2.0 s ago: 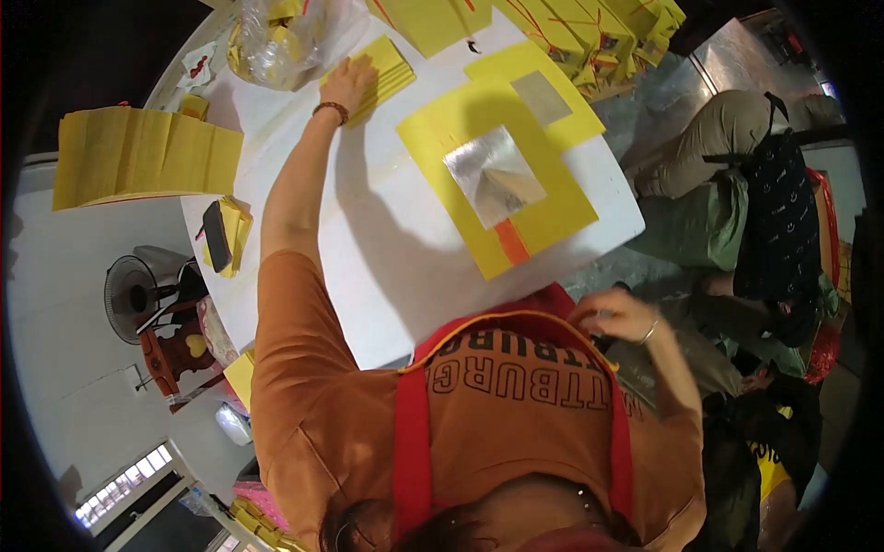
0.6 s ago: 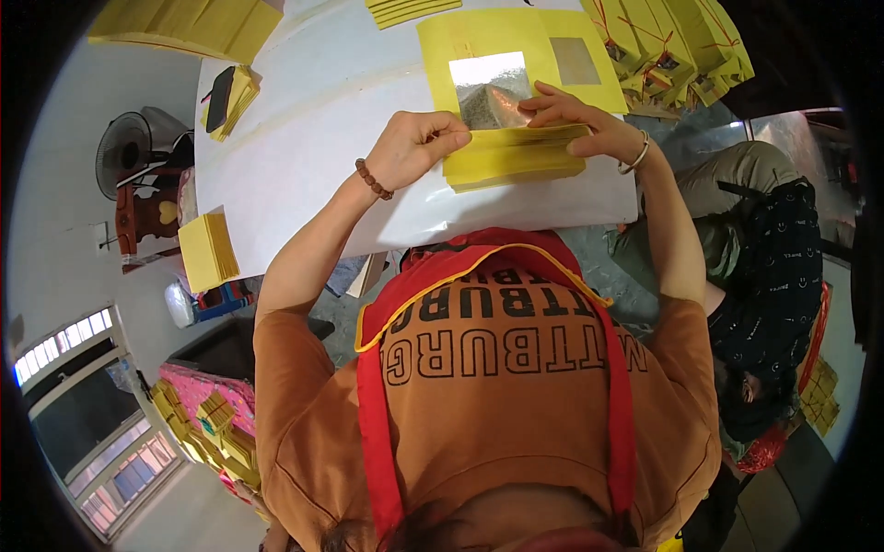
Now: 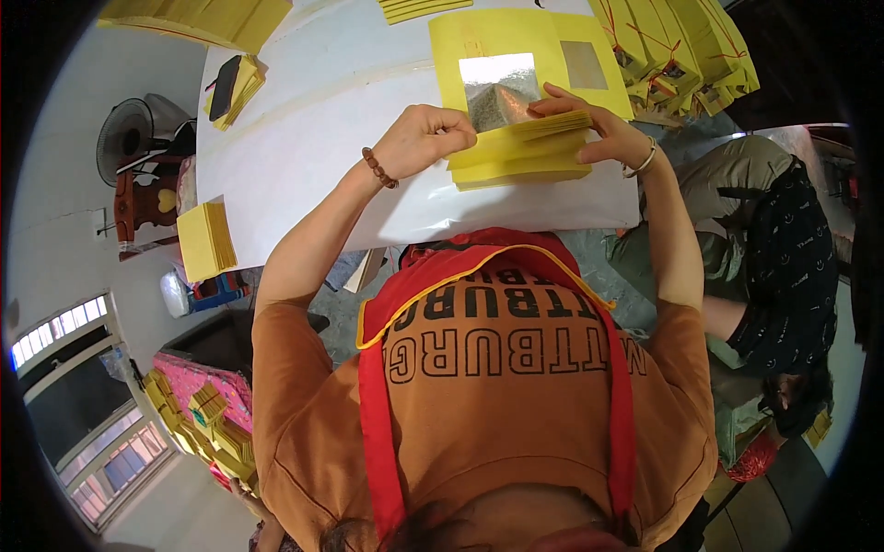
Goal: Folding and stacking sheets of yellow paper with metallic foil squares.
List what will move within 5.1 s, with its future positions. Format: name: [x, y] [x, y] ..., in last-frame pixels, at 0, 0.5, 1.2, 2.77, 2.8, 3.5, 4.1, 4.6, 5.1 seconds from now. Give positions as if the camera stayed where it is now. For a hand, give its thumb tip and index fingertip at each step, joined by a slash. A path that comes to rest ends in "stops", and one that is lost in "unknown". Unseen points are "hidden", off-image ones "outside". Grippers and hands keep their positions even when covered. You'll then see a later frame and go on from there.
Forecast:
yellow foil-square paper sheets: [506, 99] [498, 96] [500, 88] [392, 164] [393, 165] [390, 165] [382, 164] [381, 171] [364, 157]
left hand: [469, 137]/[468, 145] [463, 133]/[463, 142] [453, 120]/[476, 105] [352, 177]/[350, 179] [352, 177]/[351, 178] [351, 175]/[337, 162] [393, 192]/[395, 157] [376, 202]/[368, 157] [369, 199]/[371, 160]
right hand: [575, 164]/[541, 115] [568, 154]/[531, 107] [549, 135]/[524, 95] [408, 176]/[412, 151] [409, 176]/[413, 152] [406, 173]/[412, 148] [373, 180]/[375, 144] [378, 181]/[389, 148] [376, 176]/[391, 145]

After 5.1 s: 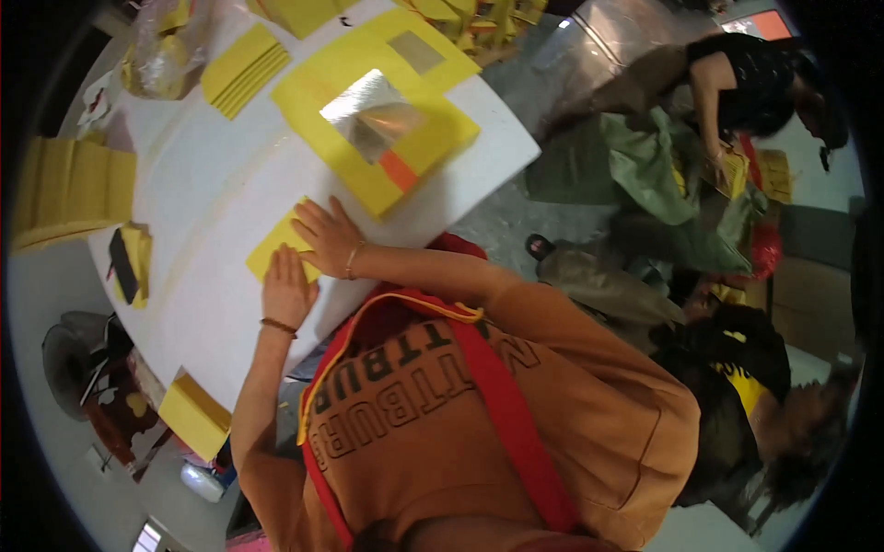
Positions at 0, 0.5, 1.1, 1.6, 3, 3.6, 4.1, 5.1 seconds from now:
yellow foil-square paper sheets: [290, 248] [219, 159] [259, 63] [259, 61] hidden hidden hidden hidden
stack of folded yellow paper: [245, 69] [245, 69] [245, 69] [245, 69] [266, 66] [275, 58] [266, 86] [263, 86]
left hand: [317, 282]/[299, 248] [211, 195]/[210, 160] [258, 79]/[269, 49] [268, 82]/[272, 54] [244, 75]/[229, 86] [263, 68]/[257, 89] [263, 120]/[205, 111] [264, 119]/[228, 116]
right hand: [312, 259]/[308, 224] [372, 285]/[346, 255] [373, 293]/[348, 272] [375, 287]/[349, 270] [531, 92]/[519, 99] [301, 51]/[303, 34] [305, 80]/[293, 46] [298, 86]/[287, 62]

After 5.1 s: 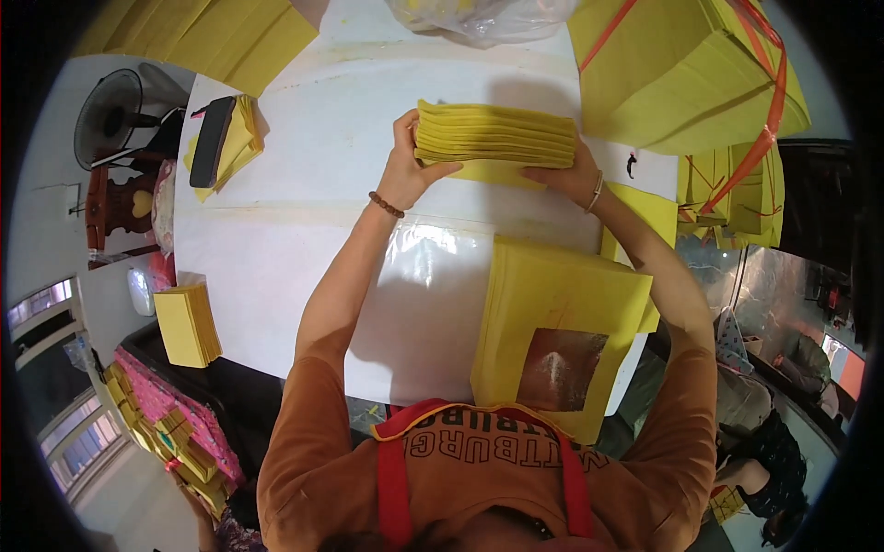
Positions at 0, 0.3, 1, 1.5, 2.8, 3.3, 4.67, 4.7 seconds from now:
stack of folded yellow paper: [495, 139] [498, 142] [503, 138] [507, 111] [511, 108] [523, 114] [543, 520] [543, 520]
left hand: [460, 164]/[427, 113] [471, 160]/[452, 52] [460, 136]/[462, 85] [483, 130]/[473, 109] [515, 164]/[519, 103] [506, 147]/[509, 96] [463, 308]/[473, 279] [465, 305]/[476, 278]
right hand: [524, 175]/[537, 129] [516, 165]/[531, 121] [523, 151]/[519, 102] [539, 116]/[542, 107] [505, 150]/[523, 92] [547, 164]/[534, 102] [618, 348]/[599, 313] [613, 350]/[596, 313]

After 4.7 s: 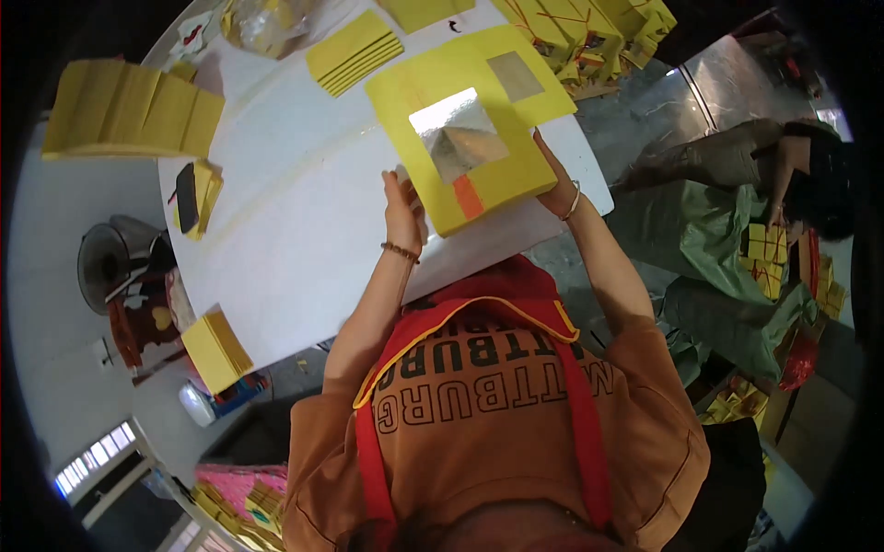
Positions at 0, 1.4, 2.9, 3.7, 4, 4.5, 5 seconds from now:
yellow foil-square paper sheets: [459, 132] [448, 148] [441, 147] [448, 141] [451, 140] [313, 178] [353, 265]
left hand: [386, 171]/[403, 169] [443, 206]/[438, 197] [424, 196]/[422, 202] [430, 198]/[443, 163] [430, 189]/[448, 167] [293, 234]/[293, 210] [348, 307]/[351, 290]
right hand: [536, 132]/[509, 126] [504, 205]/[480, 173] [524, 188]/[486, 151] [516, 170]/[497, 158] [520, 160]/[488, 136] [386, 167]/[339, 155] [403, 270]/[384, 267]

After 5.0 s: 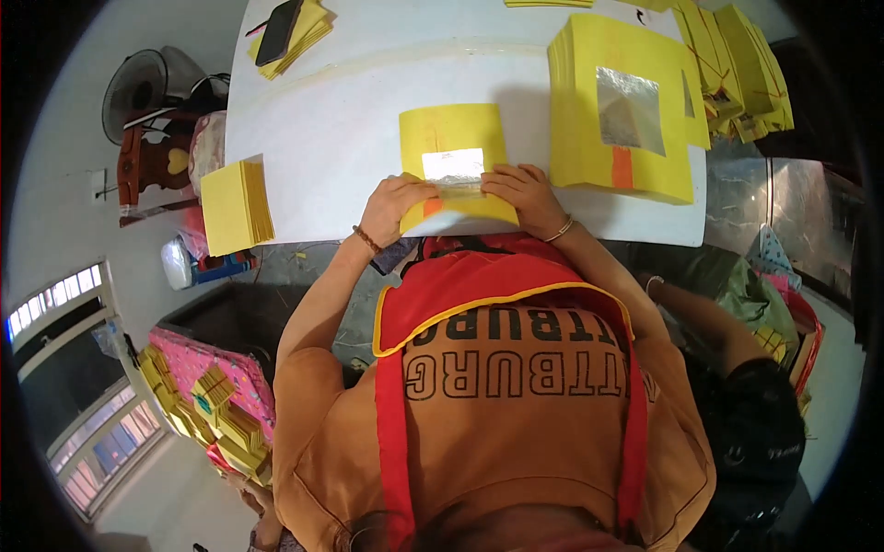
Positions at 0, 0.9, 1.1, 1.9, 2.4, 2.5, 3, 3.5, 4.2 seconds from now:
yellow foil-square paper sheets: [454, 168] [451, 138] [451, 139] [446, 137] [449, 135] [447, 139] [450, 136] outside outside
left hand: [425, 209]/[437, 193] [415, 139]/[405, 140] [415, 139]/[402, 137] [480, 172]/[481, 131] [453, 151]/[444, 113] [456, 173]/[448, 127] [449, 168]/[460, 140] [463, 4]/outside outside
right hand: [502, 199]/[484, 186] [492, 151]/[501, 130] [492, 151]/[496, 130] [476, 150]/[487, 120] [456, 158]/[467, 125] [454, 162]/[463, 129] [461, 143]/[478, 105] [596, 248]/[595, 229] [636, 214]/[644, 203]

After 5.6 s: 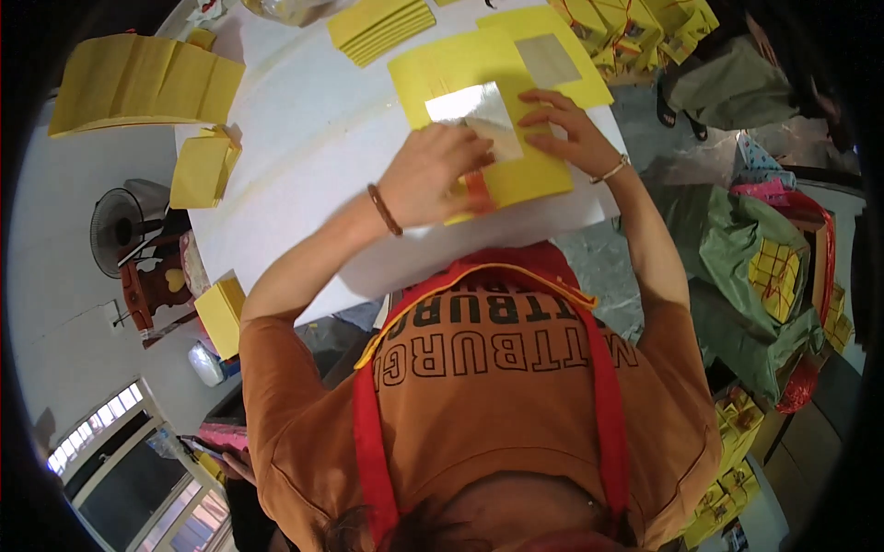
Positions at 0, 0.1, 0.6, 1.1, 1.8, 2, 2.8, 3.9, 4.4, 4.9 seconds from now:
yellow foil-square paper sheets: [472, 123] [471, 126] [470, 133] [472, 125] [470, 121] [466, 130] [375, 256] [373, 227] [370, 230] [368, 232]
left hand: [480, 197]/[488, 142] [483, 220]/[491, 163] [470, 182]/[468, 171] [452, 162]/[453, 166] [451, 174]/[469, 138] [441, 170]/[462, 147] [369, 289]/[372, 272] [350, 241]/[328, 228] [410, 236]/[390, 206] [376, 248]/[356, 217]
right hand: [537, 142]/[523, 128] [531, 143]/[517, 135] [525, 168]/[509, 142] [545, 115]/[517, 96] [534, 146]/[515, 124] [546, 128]/[507, 113] [429, 255]/[410, 246] [407, 228]/[401, 206] [405, 234]/[403, 200] [393, 248]/[387, 215]

